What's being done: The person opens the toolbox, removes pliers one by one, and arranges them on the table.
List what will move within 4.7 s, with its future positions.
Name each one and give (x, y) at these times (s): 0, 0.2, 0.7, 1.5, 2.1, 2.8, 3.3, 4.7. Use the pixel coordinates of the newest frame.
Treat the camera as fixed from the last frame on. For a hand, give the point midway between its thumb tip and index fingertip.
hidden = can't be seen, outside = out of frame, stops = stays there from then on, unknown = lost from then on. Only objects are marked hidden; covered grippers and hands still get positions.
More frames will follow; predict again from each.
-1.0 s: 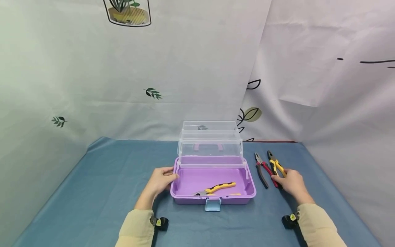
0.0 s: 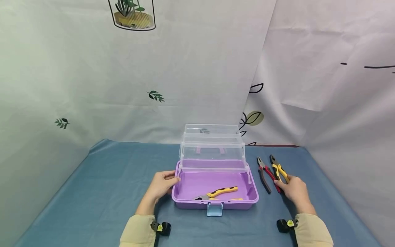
right hand: (282, 181) (282, 179) (277, 174) (256, 171) (244, 173) (230, 184) (226, 186) (221, 197)

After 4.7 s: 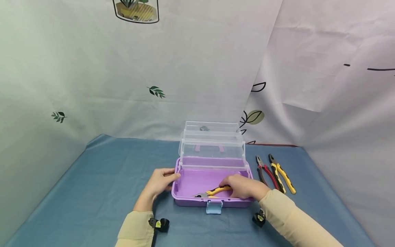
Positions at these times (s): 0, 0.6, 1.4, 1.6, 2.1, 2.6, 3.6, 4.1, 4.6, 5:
yellow and black pliers: (215, 193) (213, 192) (213, 192) (214, 192) (216, 190) (216, 188) (218, 181) (217, 178) (220, 174) (223, 171)
right hand: (221, 195) (220, 195) (224, 195) (224, 195) (226, 192) (225, 190) (227, 184) (228, 183) (231, 182) (235, 180)

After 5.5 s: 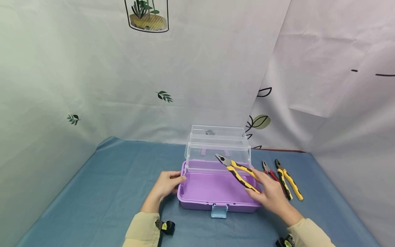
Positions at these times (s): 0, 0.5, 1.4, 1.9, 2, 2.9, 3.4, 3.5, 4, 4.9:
yellow and black pliers: (236, 170) (244, 169) (258, 166) (265, 165) (265, 165) (275, 165) (280, 165) (282, 165) (287, 165) (295, 165)
right hand: (247, 182) (255, 181) (267, 179) (274, 179) (275, 178) (283, 177) (288, 178) (289, 178) (294, 178) (304, 178)

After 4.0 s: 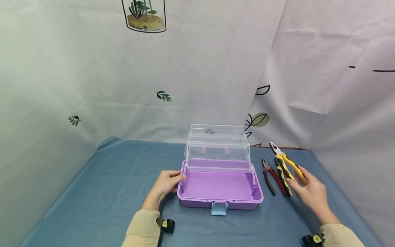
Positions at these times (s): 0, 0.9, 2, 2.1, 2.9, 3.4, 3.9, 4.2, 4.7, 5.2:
yellow and black pliers: (286, 162) (294, 162) (296, 166) (296, 166) (295, 170) (295, 170) (295, 171) (295, 171) (295, 171) hidden
right hand: (293, 175) (303, 175) (306, 177) (306, 177) (305, 180) (305, 181) stops

